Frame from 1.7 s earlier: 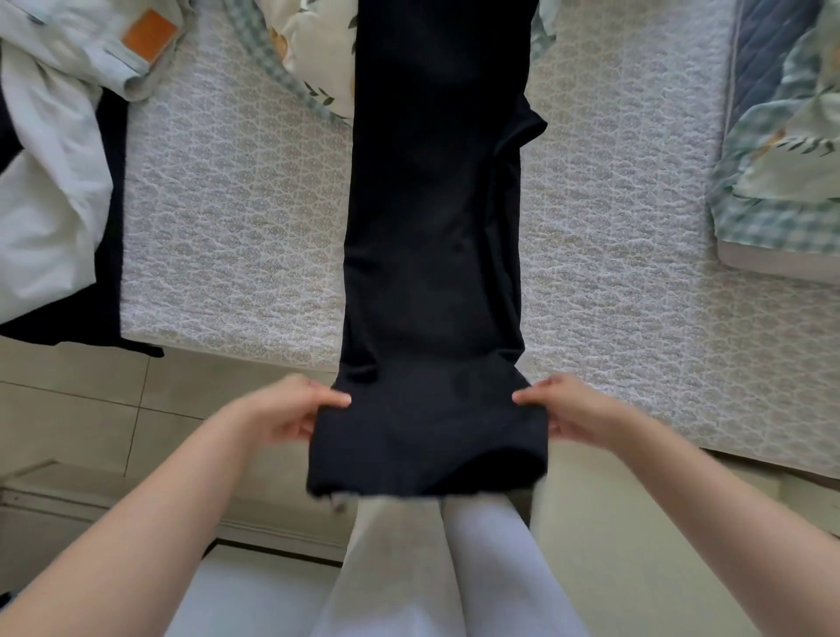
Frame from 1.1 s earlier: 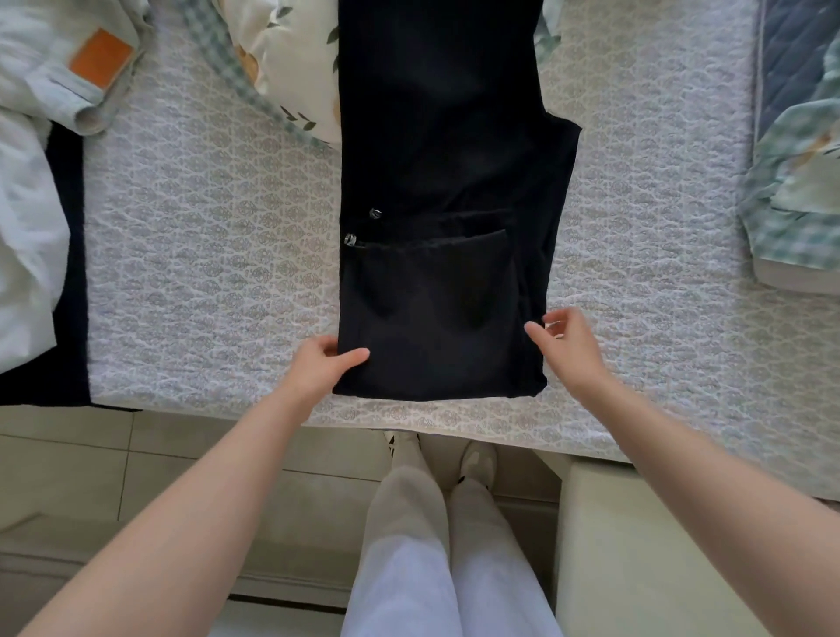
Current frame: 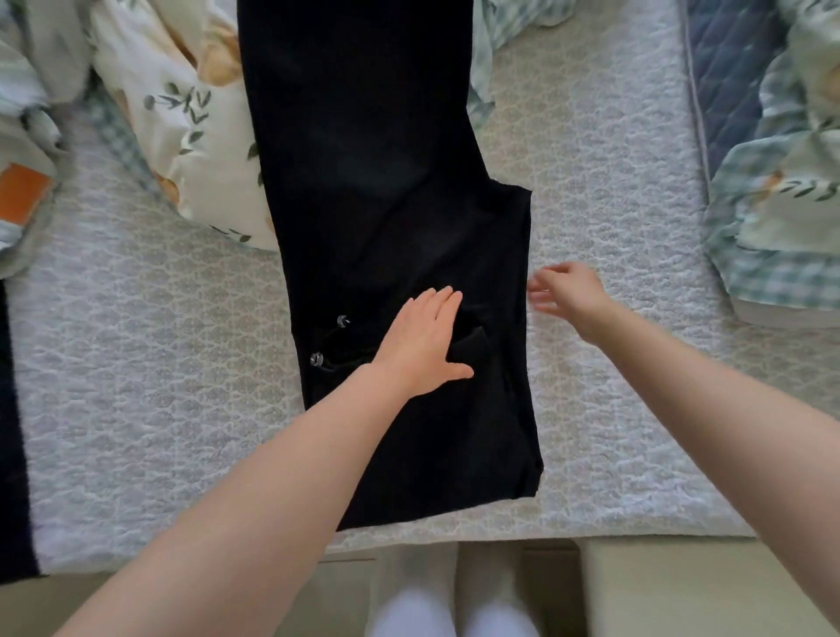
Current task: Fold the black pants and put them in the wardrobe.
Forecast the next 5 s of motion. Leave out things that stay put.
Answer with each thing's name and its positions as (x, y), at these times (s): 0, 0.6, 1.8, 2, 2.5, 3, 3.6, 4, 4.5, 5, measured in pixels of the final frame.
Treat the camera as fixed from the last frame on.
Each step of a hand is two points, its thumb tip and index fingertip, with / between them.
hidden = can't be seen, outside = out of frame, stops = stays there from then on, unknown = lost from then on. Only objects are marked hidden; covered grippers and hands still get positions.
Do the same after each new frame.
black elastic-waist pants: (400, 230) (388, 223) (376, 228) (375, 233) (380, 244) (383, 243) (407, 279) (442, 330) (448, 334) (453, 342)
left hand: (472, 367)/(455, 287) (468, 360)/(479, 347) (464, 293)/(439, 292) (458, 294)/(439, 289) (276, 386)/(342, 359) (310, 357)/(349, 329) (324, 451)/(385, 418) (378, 423)/(401, 442) (402, 489)/(407, 469) (401, 501)/(411, 497)
right hand: (540, 276)/(535, 282) (500, 217)/(505, 203) (512, 290)/(467, 280) (512, 302)/(464, 288) (505, 300)/(451, 295) (497, 312)/(456, 293) (544, 379)/(489, 359) (553, 398)/(547, 420) (573, 444)/(554, 439) (583, 473)/(561, 468)

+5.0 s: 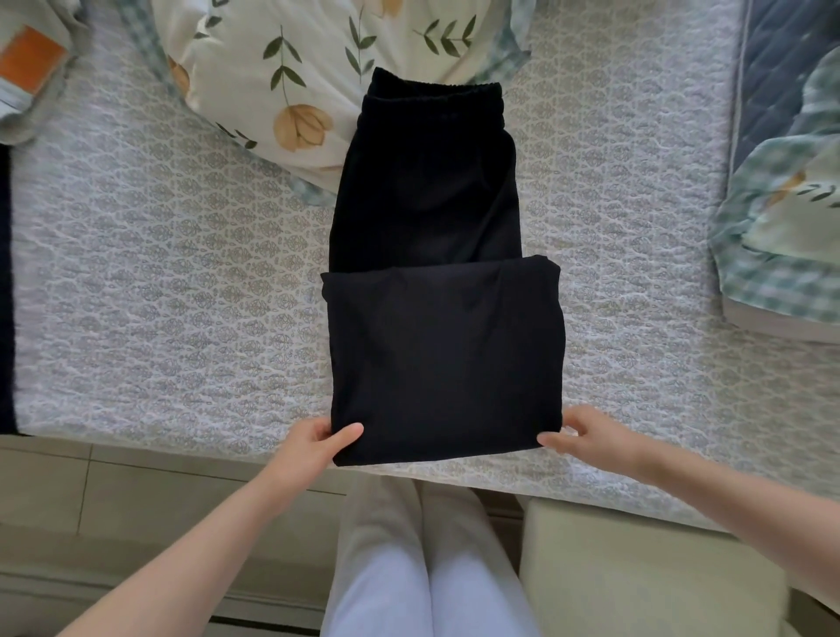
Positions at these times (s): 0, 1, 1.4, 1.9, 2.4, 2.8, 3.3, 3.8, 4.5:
black elastic-waist pants: (440, 289) (433, 278) (436, 282) (434, 209) (440, 259) (448, 321) (452, 309) (449, 307) (446, 313)
left hand: (360, 427)/(371, 426) (336, 332)/(393, 316) (358, 349)/(401, 338) (359, 245)/(359, 239) (338, 285)/(360, 321) (351, 315)/(332, 304) (348, 215)/(335, 241) (343, 248)/(328, 261) (386, 313)/(373, 310)
right hand: (538, 434)/(518, 426) (533, 293)/(474, 313) (540, 327)/(484, 333) (517, 230)/(505, 234) (553, 248)/(542, 282) (574, 282)/(564, 279) (552, 237)/(566, 256) (529, 244)/(556, 216) (519, 278)/(514, 282)

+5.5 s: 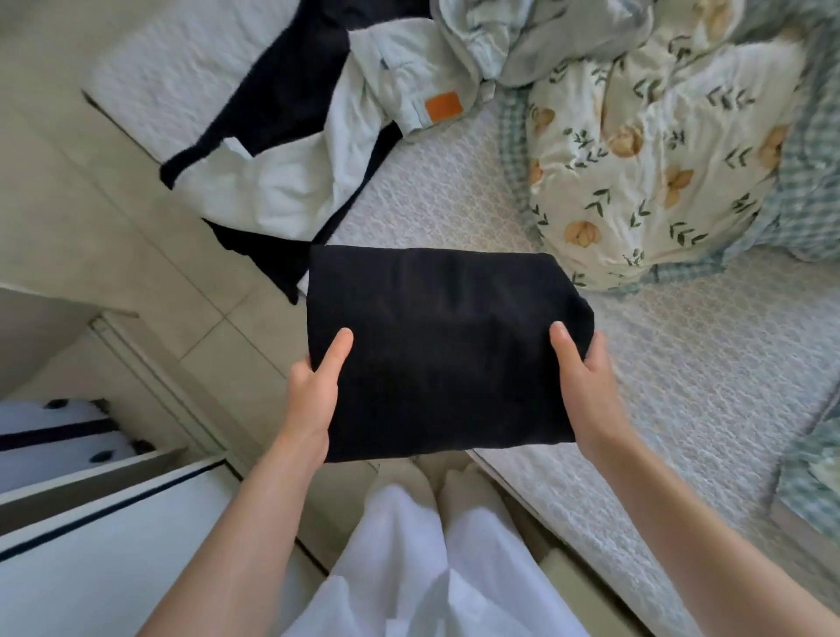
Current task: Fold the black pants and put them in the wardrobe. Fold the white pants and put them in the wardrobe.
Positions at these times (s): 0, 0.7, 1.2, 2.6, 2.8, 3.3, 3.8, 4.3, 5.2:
black elastic-waist pants: (446, 352) (255, 319) (118, 278) outside outside outside outside outside outside
left hand: (350, 330)/(353, 334) outside outside outside outside outside outside outside outside
right hand: (559, 320)/(561, 317) (182, 193)/(208, 201) outside outside outside outside outside outside outside

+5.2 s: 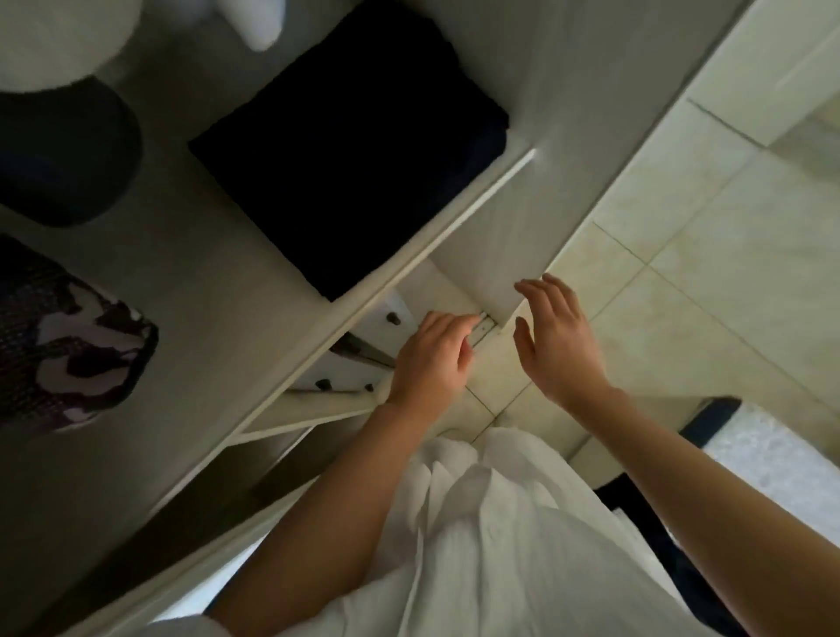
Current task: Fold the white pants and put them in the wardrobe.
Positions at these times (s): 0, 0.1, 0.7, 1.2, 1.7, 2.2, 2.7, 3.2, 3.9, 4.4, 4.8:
left hand: (462, 345)/(472, 321) (466, 357)/(478, 336) (561, 470)/(572, 459) outside outside outside outside outside outside outside outside
right hand: (522, 321)/(523, 287) (537, 351)/(540, 319) (613, 560)/(623, 535) outside outside outside outside outside outside outside outside

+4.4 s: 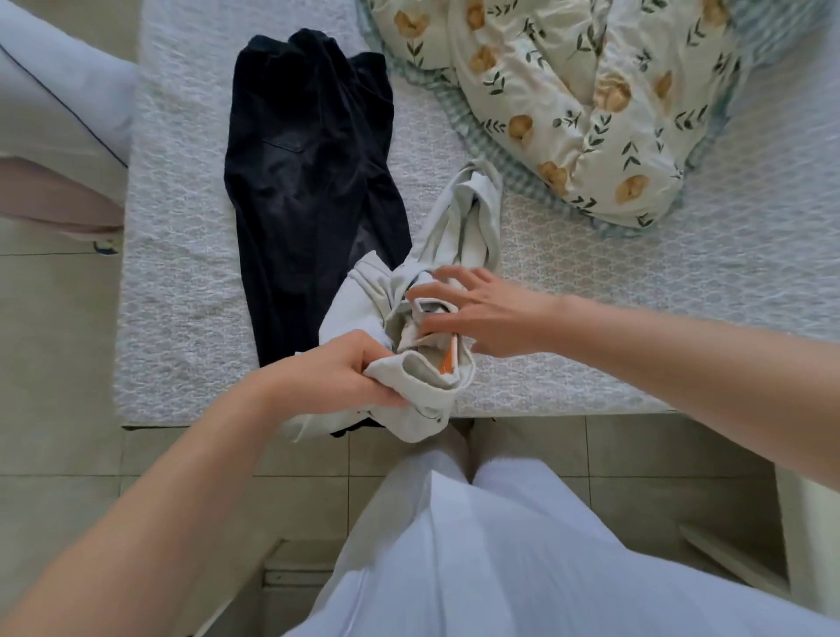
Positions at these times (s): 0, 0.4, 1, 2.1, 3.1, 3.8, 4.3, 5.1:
white jeans with orange patch: (407, 335) (407, 366) (382, 365) (419, 360) (411, 352) (406, 350) (435, 343) (655, 369)
left hand: (411, 402)/(406, 404) (393, 424)/(404, 421) (361, 397)/(371, 386) (416, 331)/(416, 332) (370, 350)/(377, 350) (326, 272)/(334, 278) (388, 252)/(395, 260) outside
right hand: (476, 334)/(413, 323) (477, 388)/(465, 371) (475, 390)/(427, 382) (564, 395)/(526, 374) (544, 334)/(537, 319) (561, 366)/(543, 311) (600, 363)/(610, 358) outside

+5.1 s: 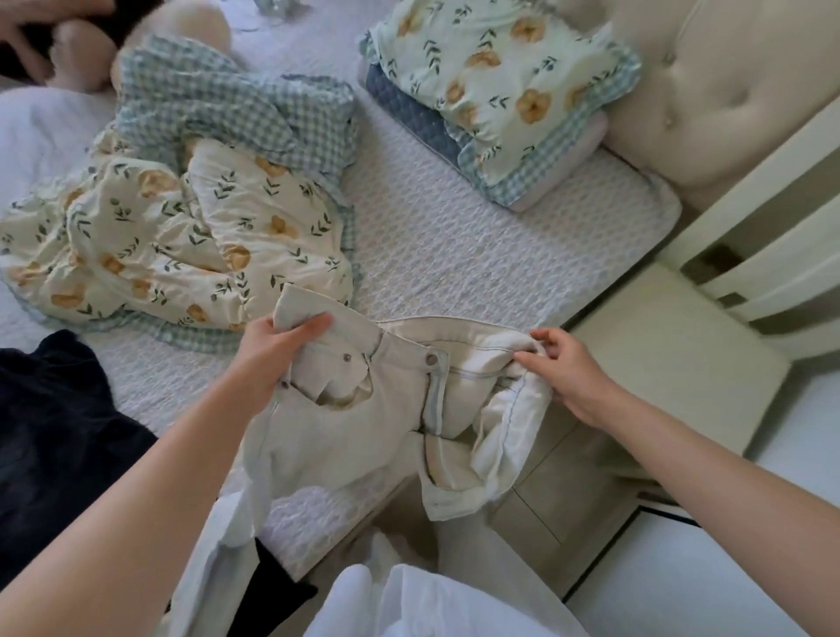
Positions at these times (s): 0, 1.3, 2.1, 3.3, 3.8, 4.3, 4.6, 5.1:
white jeans with orange patch: (387, 420) outside hidden hidden outside outside hidden hidden

